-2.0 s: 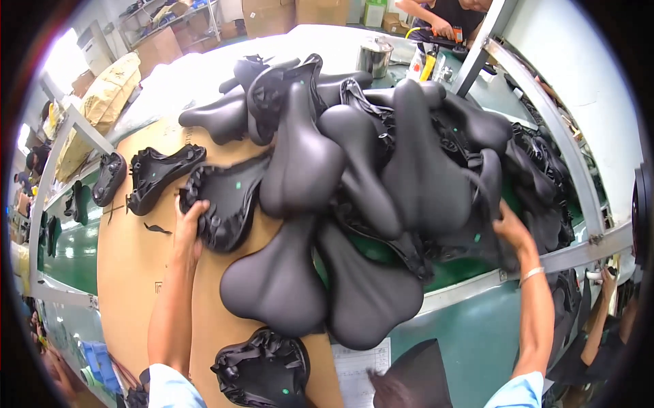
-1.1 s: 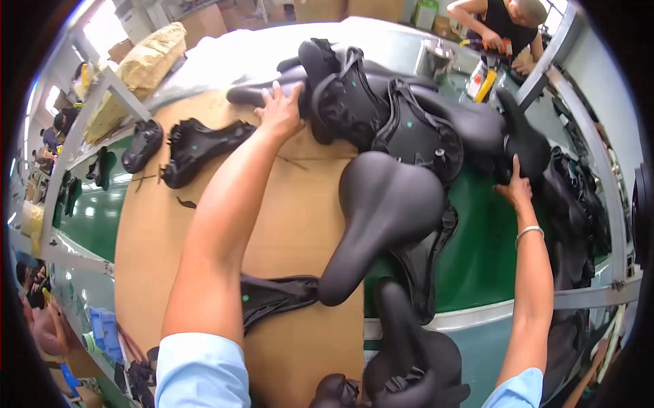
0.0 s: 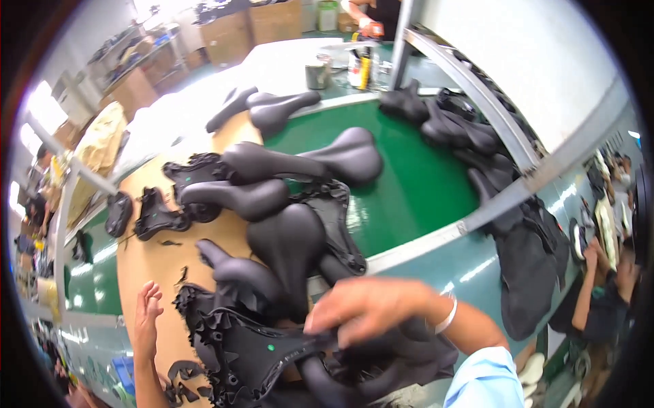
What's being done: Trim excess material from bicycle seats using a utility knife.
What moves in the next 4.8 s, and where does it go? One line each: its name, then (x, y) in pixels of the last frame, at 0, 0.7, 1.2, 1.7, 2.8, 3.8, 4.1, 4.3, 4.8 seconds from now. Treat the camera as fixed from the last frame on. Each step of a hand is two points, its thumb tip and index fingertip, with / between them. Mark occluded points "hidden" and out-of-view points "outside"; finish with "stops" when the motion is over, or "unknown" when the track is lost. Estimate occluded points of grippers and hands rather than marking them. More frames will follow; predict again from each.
red utility knife: hidden hidden hidden hidden outside outside outside outside (166, 402)
red-handled pliers: hidden hidden hidden hidden (152, 374) (152, 374) (152, 374) (152, 374) (173, 380)
black bicycle seat: (158, 214) (151, 212) (162, 223) (171, 231) (193, 338) hidden hidden hidden hidden
black bicycle seat: (261, 352) (272, 344) (272, 344) (272, 344) hidden hidden hidden hidden hidden
black bicycle seat: (493, 189) (482, 193) (294, 267) (294, 267) hidden hidden hidden hidden hidden
left hand: (155, 300)/(150, 284) (167, 215)/(171, 219) (157, 243)/(163, 244) (173, 251)/(177, 250) (187, 386)/(193, 381) outside outside outside outside/(171, 402)
right hand: (345, 318)/(315, 302) (458, 194)/(454, 187) (424, 208)/(442, 187) (473, 154)/(466, 159) (336, 226)/(309, 228) outside outside outside/(188, 407) (186, 385)/(190, 374)

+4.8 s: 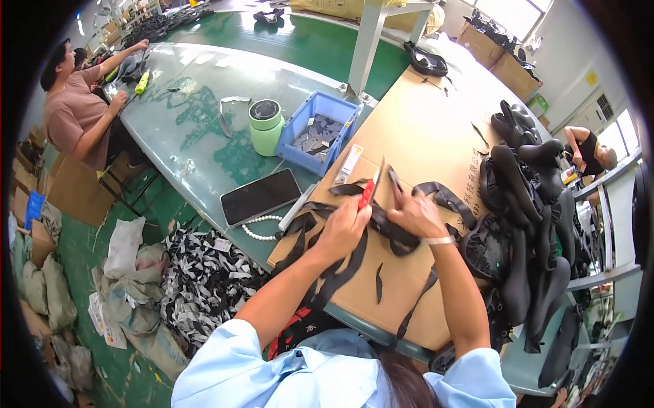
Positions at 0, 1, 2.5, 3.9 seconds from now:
red utility knife: (367, 196) (330, 303) (307, 274) (462, 315)
red-handled pliers: (395, 189) (378, 300) (388, 169) (391, 193)
black bicycle seat: (446, 359) (446, 359) (446, 359) (447, 304)
left hand: (363, 211)/(360, 203) (334, 327)/(340, 311) (315, 288)/(318, 277) (418, 274)/(406, 249)
right hand: (389, 209)/(399, 204) (379, 320)/(381, 303) (377, 183)/(386, 174) (448, 318)/(456, 310)

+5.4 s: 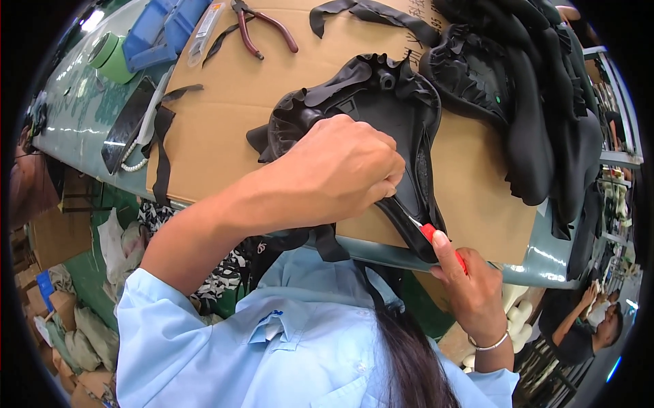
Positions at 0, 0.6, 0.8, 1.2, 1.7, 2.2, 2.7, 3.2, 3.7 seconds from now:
red utility knife: (439, 243) (478, 251) (473, 240) (418, 240) (428, 190) (483, 178) (451, 215) (449, 185) (454, 170)
black bicycle seat: (373, 128) (376, 123) (380, 124) (386, 142) (357, 159) (337, 151) (342, 153) (339, 130) (351, 145)
black trimmed strip: hidden hidden hidden hidden hidden hidden hidden (429, 167) (461, 74)
left hand: (387, 186)/(375, 178) (404, 184)/(397, 177) (432, 161)/(420, 153) (460, 131)/(450, 135) (282, 79)/(295, 81) (419, 178)/(397, 173) (403, 180)/(394, 189) (423, 168)/(402, 173) (441, 70)/(416, 66)
right hand: (440, 273)/(438, 232) (489, 273)/(473, 238) (472, 265)/(477, 220) (431, 247)/(426, 205) (396, 210)/(415, 178) (467, 195)/(481, 161) (449, 251)/(452, 206) (455, 223)/(468, 178) (450, 199)/(466, 154)

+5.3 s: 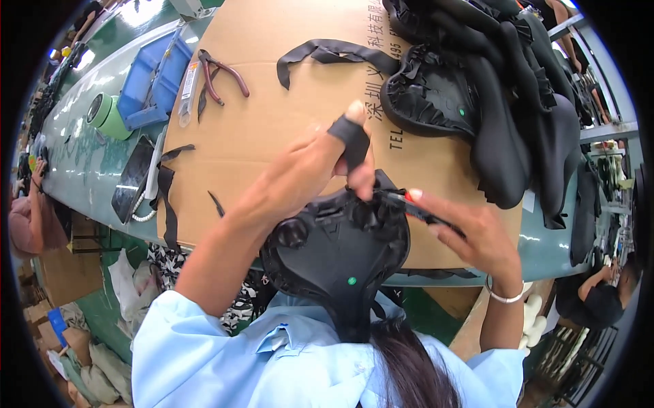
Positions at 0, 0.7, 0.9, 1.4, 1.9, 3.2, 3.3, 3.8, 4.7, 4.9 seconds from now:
red utility knife: (424, 212) (460, 259) (452, 174) (441, 226) (418, 247) (472, 231) (476, 238) (470, 244) (447, 183) (414, 188)
black bicycle seat: (340, 255) (353, 245) (356, 221) (349, 170) (348, 172) outside outside outside hidden hidden
black bicycle seat: hidden hidden hidden hidden hidden (442, 9) (442, 9) (391, 35) (340, 153) (341, 150)
black trimmed strip: (349, 141) (212, 55) (238, 127) stops
left hand: (357, 103)/(358, 171) (206, 84)/(201, 67) (287, 174)/(277, 163) (393, 192)/(379, 193) (383, 206)/(372, 207) outside outside outside (383, 177)/(367, 186) (379, 180)/(364, 192)
right hand: (438, 234)/(422, 197) (420, 275)/(454, 238) (414, 187)/(450, 159) (434, 244)/(455, 202) (415, 263)/(425, 222) (466, 226)/(475, 219) (465, 230)/(473, 224) (451, 241)/(466, 230) (428, 202)/(450, 155) (423, 213)/(420, 169)

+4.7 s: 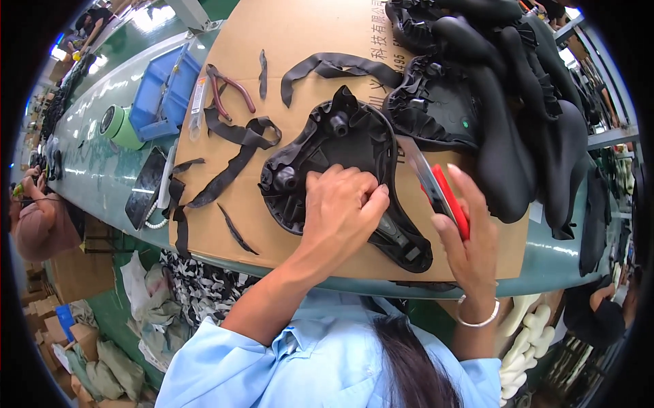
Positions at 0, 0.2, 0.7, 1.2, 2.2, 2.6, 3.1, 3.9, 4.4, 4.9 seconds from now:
red utility knife: (445, 199) (412, 205) (427, 241) (423, 293) (459, 256) (422, 272) (435, 270) (423, 242) (380, 278) (432, 189)
black bicycle seat: (342, 168) (342, 166) (344, 174) (363, 192) (354, 175) (366, 207) (361, 207) (299, 198) (296, 195) (332, 188)
left hand: (383, 193)/(368, 202) (378, 197)/(364, 208) (385, 209)/(372, 218) (295, 137)/(319, 154) (371, 219)/(368, 212) (412, 206)/(402, 198) (370, 171)/(363, 157) (352, 228)/(336, 225) (311, 215)/(314, 221) (380, 167)/(369, 164)
right hand: (426, 218)/(448, 171) (422, 229)/(418, 186) (438, 265)/(431, 225) (416, 307)/(437, 281) (467, 282)/(449, 253) (428, 275)/(425, 238) (414, 279)/(423, 249) (418, 263)/(431, 223) (392, 300)/(377, 258) (449, 211)/(435, 165)

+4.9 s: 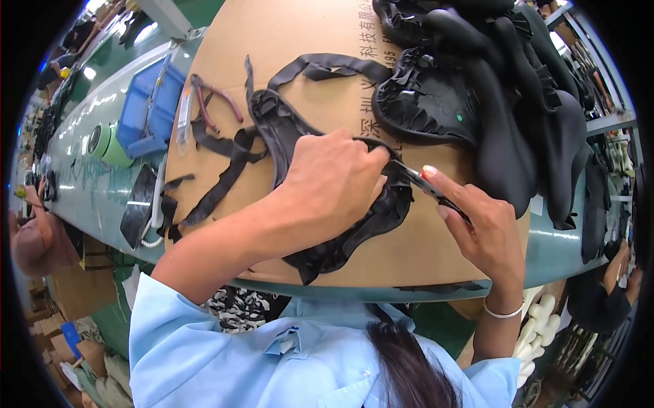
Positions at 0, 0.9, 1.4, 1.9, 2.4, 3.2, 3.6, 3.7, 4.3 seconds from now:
red utility knife: (431, 190) (436, 212) (426, 244) (415, 276) (428, 226) (424, 292) (424, 289) (409, 295) (489, 204)
black bicycle seat: (327, 194) (334, 202) (338, 213) (331, 188) (326, 276) (339, 273) (355, 278) (364, 273) (347, 227)
black trimmed strip: hidden (396, 146) (395, 178) (380, 130) (348, 191) (352, 205) (340, 205) (331, 191) (263, 130)
left hand: (376, 170)/(364, 167) (392, 156)/(375, 148) (379, 177)/(375, 166) (370, 100)/(350, 104) (334, 141)/(341, 170) (348, 179)/(334, 197) (336, 173)/(329, 186) (297, 143)/(299, 149) (316, 188)/(325, 172)
right hand: (449, 211)/(433, 165) (434, 231)/(439, 183) (427, 261)/(425, 217) (411, 283)/(422, 243) (445, 242)/(424, 204) (425, 318)/(435, 271) (408, 311)/(441, 279) (401, 314)/(432, 280) (458, 222)/(483, 190)

